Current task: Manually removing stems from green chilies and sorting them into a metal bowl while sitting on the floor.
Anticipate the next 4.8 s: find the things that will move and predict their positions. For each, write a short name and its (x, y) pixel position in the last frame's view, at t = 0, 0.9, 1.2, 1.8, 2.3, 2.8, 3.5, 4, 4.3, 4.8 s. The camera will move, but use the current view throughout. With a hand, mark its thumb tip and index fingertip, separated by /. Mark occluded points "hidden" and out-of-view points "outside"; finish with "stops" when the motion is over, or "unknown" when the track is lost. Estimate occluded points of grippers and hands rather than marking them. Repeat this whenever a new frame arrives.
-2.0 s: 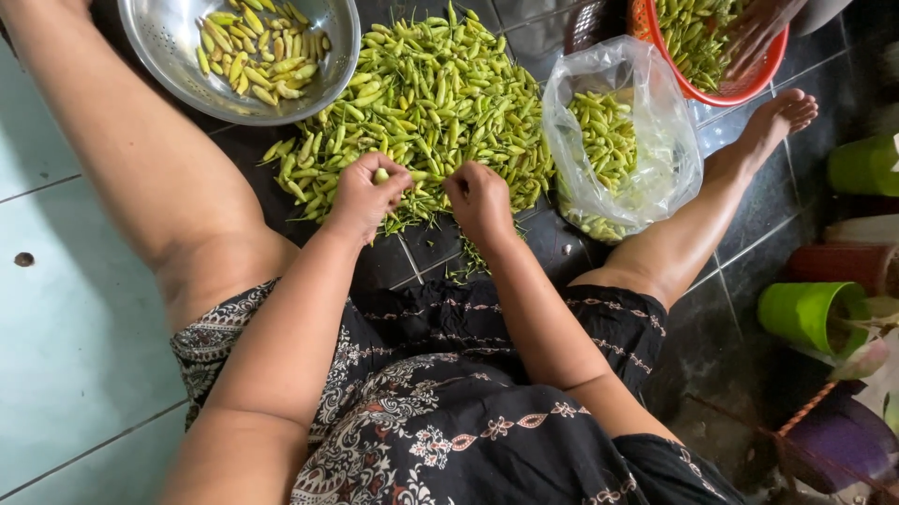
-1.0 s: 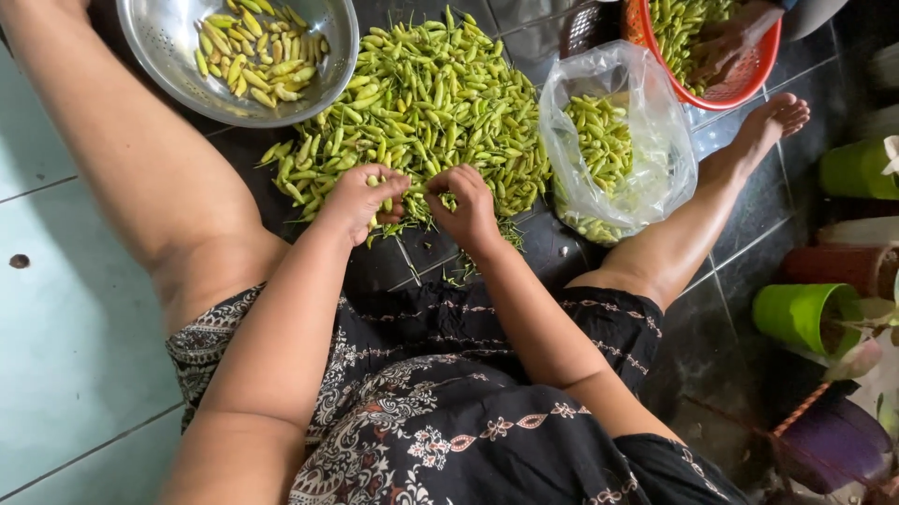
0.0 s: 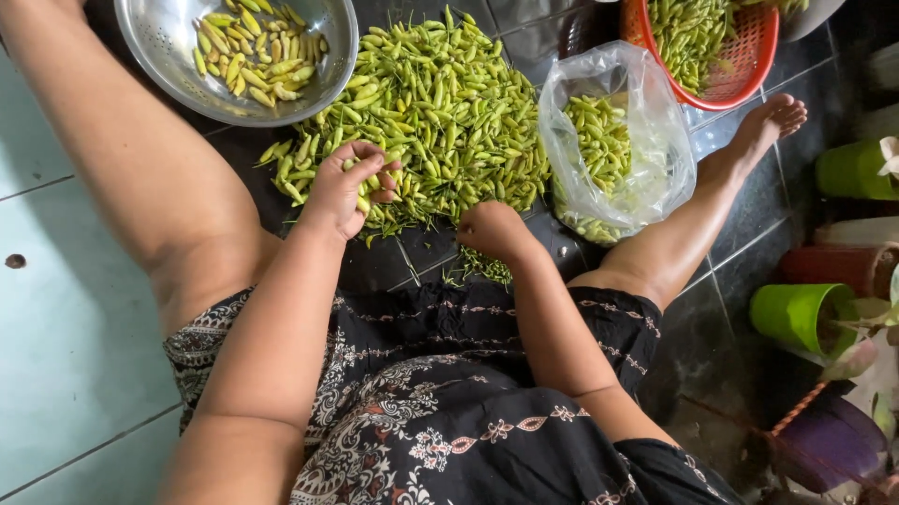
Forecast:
handful of green chilies: (365, 184) (378, 196) (377, 194) (380, 206) (387, 208) (391, 230) (409, 228) hidden hidden hidden
left hand: (382, 158)/(378, 153) (386, 173)/(391, 161) (389, 162)/(386, 160) (408, 183)/(403, 175) (422, 198)/(419, 191) (422, 219)/(419, 211) (413, 191)/(422, 198) (654, 105)/(634, 107) (388, 185)/(384, 168) (274, 276)/(202, 247)
right hand: (459, 235)/(467, 237) (438, 192)/(437, 187) (415, 191)/(423, 185) (422, 185)/(427, 186) (428, 183)/(425, 188) (436, 202)/(443, 214) (479, 309)/(482, 294) (504, 302)/(504, 289) (595, 301)/(603, 281) (625, 299)/(679, 287)

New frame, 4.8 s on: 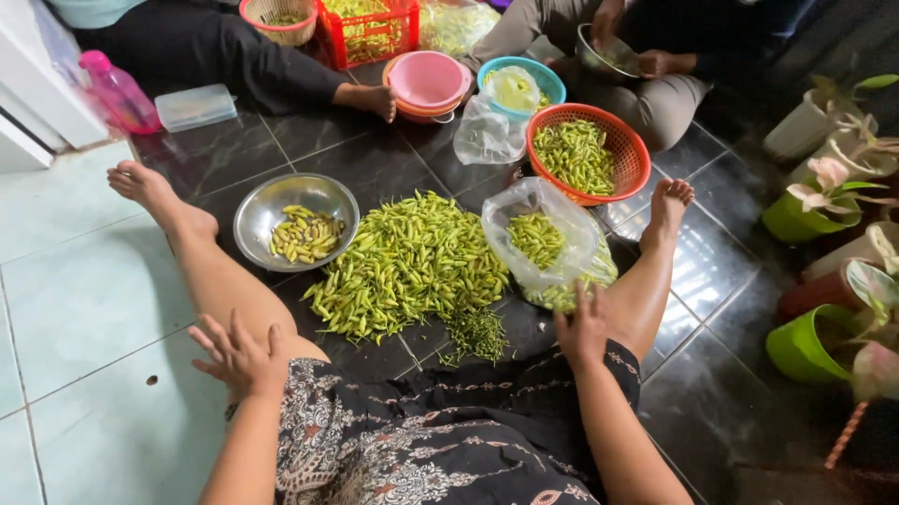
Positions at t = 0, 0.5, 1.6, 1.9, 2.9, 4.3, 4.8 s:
left hand: (275, 327)/(234, 311) (269, 320)/(222, 315) (272, 319)/(226, 309) (274, 326)/(226, 311) (290, 311)/(251, 295) (299, 305)/(267, 291) (316, 267)/(306, 256)
right hand: (555, 310)/(577, 280) (579, 308)/(619, 291) (566, 312)/(606, 292) (568, 314)/(607, 293) (566, 311)/(604, 293) (569, 309)/(604, 293) (516, 304)/(508, 289)

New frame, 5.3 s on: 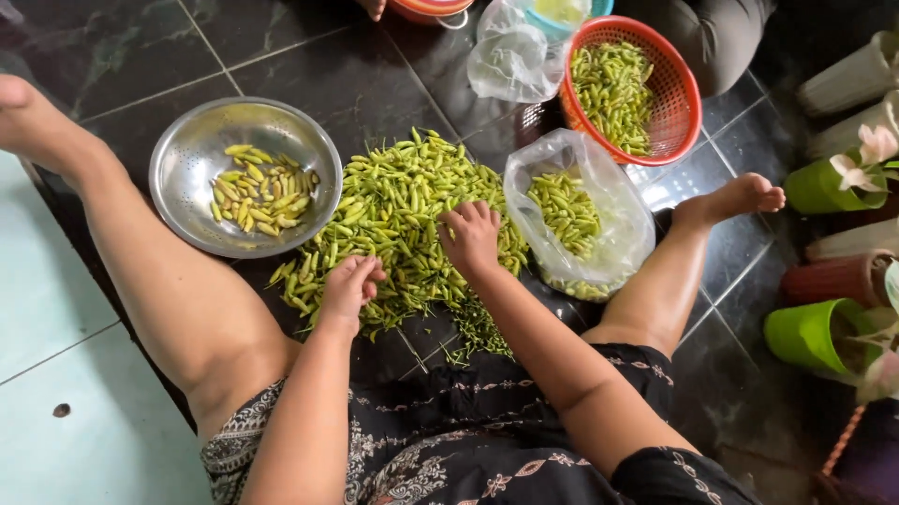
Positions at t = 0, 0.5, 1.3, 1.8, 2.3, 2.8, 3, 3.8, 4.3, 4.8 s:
left hand: (372, 257)/(378, 266) (407, 274)/(409, 269) (444, 351)/(442, 349) (438, 347)/(435, 345) (441, 341)/(439, 342) (442, 341)/(441, 335) (444, 340)/(443, 336) (424, 285)/(425, 288) (417, 264)/(412, 259) (407, 255)/(406, 260)
right hand: (441, 225)/(441, 218) (437, 262)/(440, 265) (455, 350)/(459, 351) (453, 340)/(463, 345) (453, 338)/(460, 337) (452, 341)/(457, 343) (454, 337)/(461, 342) (415, 234)/(420, 228) (410, 259)/(420, 255) (410, 262)/(412, 257)

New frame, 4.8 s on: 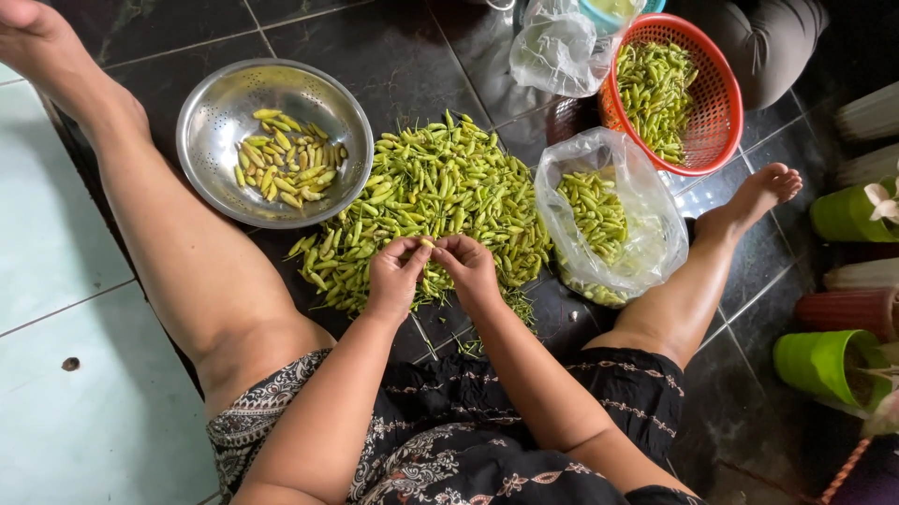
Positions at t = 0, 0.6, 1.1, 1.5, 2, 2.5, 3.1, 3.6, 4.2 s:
left hand: (432, 244)/(430, 249) (432, 246)/(426, 253) (317, 196)/(325, 195) (362, 222)/(345, 204) (399, 237)/(401, 222) (474, 313)/(468, 301) (459, 310)/(456, 306) (460, 312)/(456, 311) (446, 299)/(450, 298)
right hand: (432, 250)/(433, 245) (438, 251)/(436, 255) (449, 272)/(452, 279) (477, 289)/(489, 302) (462, 224)/(472, 205) (474, 301)/(473, 296) (465, 300)/(471, 307) (484, 285)/(494, 292) (489, 269)/(496, 265)

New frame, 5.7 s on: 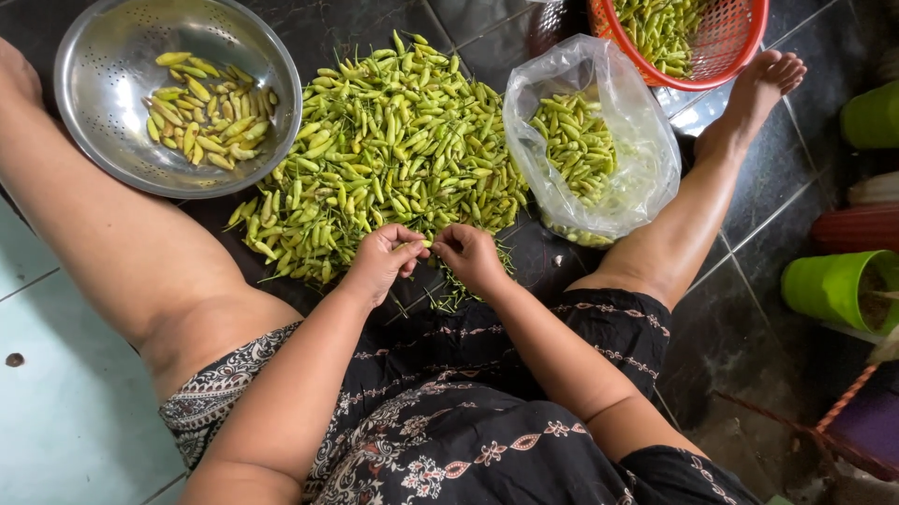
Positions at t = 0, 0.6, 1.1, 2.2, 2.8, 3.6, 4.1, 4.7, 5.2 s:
handful of green chilies: (419, 244) (402, 260) (401, 245) (401, 247) (400, 249) (326, 205) (270, 196) (264, 195) (334, 217)
small green chili: hidden (444, 242) (422, 237) (426, 242) (427, 242) hidden hidden hidden hidden
left hand: (423, 244)/(422, 238) (406, 238)/(413, 238) (429, 246)/(422, 235) (430, 246)/(429, 230) (428, 248)/(424, 241) (326, 190)/(321, 184) (219, 178)/(256, 166) (204, 178)/(247, 155) (318, 180)/(340, 195)
right hand: (434, 247)/(438, 246) (460, 222)/(461, 224) (436, 241)/(441, 239) (428, 252)/(431, 248) (432, 246)/(436, 257) (430, 278)/(435, 282) (429, 287)/(437, 292) (448, 277)/(452, 274) (416, 208)/(415, 207)

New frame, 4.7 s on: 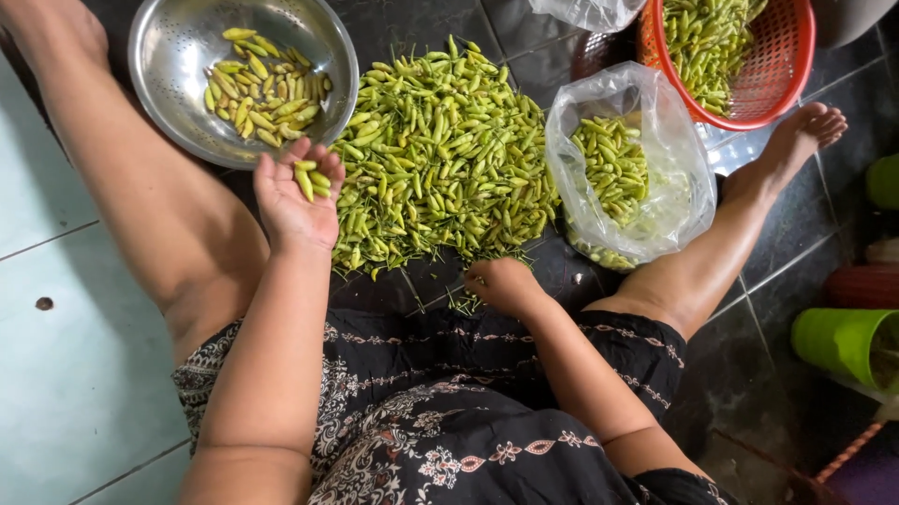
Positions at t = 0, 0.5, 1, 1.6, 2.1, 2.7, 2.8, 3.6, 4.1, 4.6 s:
handful of green chilies: (310, 180) (374, 210) (438, 258) (433, 251) (434, 249) (433, 256) (432, 257) (439, 262) (437, 258) (439, 254)
small green chili: hidden hidden hidden hidden hidden hidden (522, 200) (469, 248) stops
left hand: (258, 155)/(301, 139) (365, 172)/(384, 190) (462, 261)/(457, 258) (451, 257)/(450, 256) (446, 254)/(447, 253) (449, 234)/(452, 237) (450, 236)/(454, 237) (464, 253)/(460, 258) stops
right hand: (471, 284)/(474, 281) (452, 212)/(452, 211) (466, 266)/(471, 262) (466, 257)/(472, 260) (482, 249)/(489, 255) (498, 193)/(503, 188) (506, 191)/(511, 186) (474, 245)/(476, 250) (475, 240)/(484, 252) (470, 246)/(480, 258)

